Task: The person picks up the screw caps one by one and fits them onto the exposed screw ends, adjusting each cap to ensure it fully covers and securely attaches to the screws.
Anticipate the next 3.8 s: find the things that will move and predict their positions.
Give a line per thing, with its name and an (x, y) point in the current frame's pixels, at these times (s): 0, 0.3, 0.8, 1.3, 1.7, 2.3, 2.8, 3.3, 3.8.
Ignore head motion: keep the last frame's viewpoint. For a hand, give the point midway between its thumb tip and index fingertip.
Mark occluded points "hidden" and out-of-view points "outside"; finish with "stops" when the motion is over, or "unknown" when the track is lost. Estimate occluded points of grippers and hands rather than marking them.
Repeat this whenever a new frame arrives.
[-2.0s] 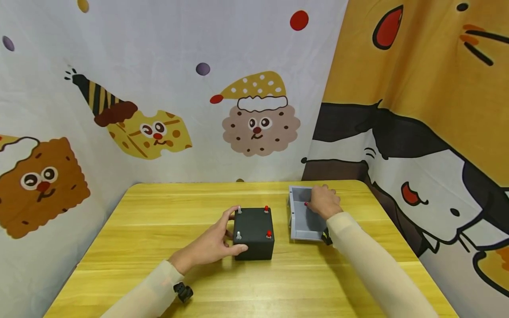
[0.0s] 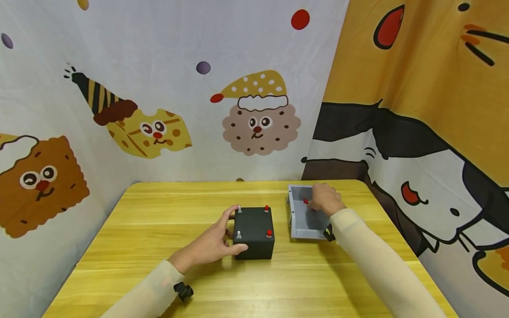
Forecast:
right hand: (314, 204) (316, 205) (315, 203) (312, 198) (304, 195) (296, 199) (287, 202) (278, 205) (270, 204)

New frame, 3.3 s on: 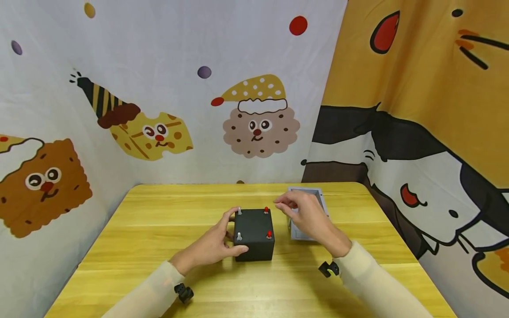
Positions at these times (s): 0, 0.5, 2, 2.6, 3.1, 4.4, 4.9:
small red screw cap: hidden (271, 202) (252, 202) (246, 205) (242, 205) (238, 210) (238, 210)
right hand: (277, 206) (269, 205) (250, 206) (246, 208) (243, 208) (239, 212) (239, 212)

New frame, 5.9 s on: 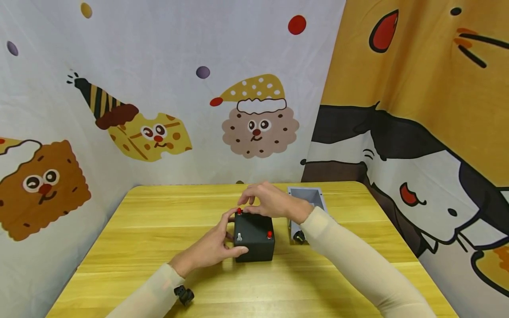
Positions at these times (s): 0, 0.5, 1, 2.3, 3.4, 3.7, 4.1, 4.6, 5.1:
right hand: (242, 210) (249, 208) (260, 206) (291, 200) (305, 200) stops

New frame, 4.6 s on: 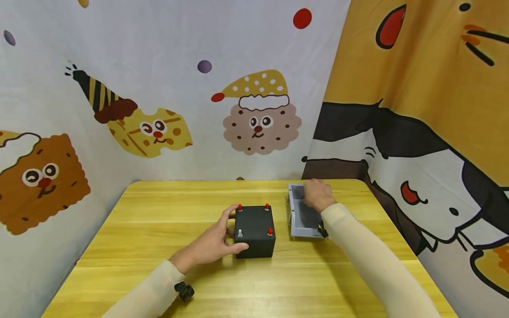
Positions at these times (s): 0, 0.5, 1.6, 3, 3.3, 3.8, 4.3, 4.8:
small red screw cap: hidden hidden hidden (295, 190) (291, 190) (283, 197) (275, 204) (268, 212)
right hand: (308, 196) (307, 196) (305, 202) (300, 193) (293, 192) (285, 199) (277, 206) (269, 215)

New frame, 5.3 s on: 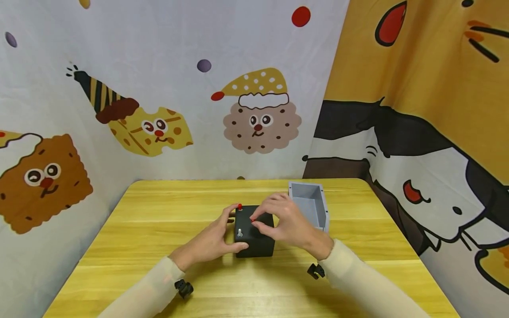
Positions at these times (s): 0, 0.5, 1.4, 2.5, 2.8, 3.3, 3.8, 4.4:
small red screw cap: (252, 220) (244, 227) (240, 229) stops
right hand: (254, 224) (246, 229) (239, 233) (239, 236) (240, 236) (240, 236) (241, 236) (260, 223)

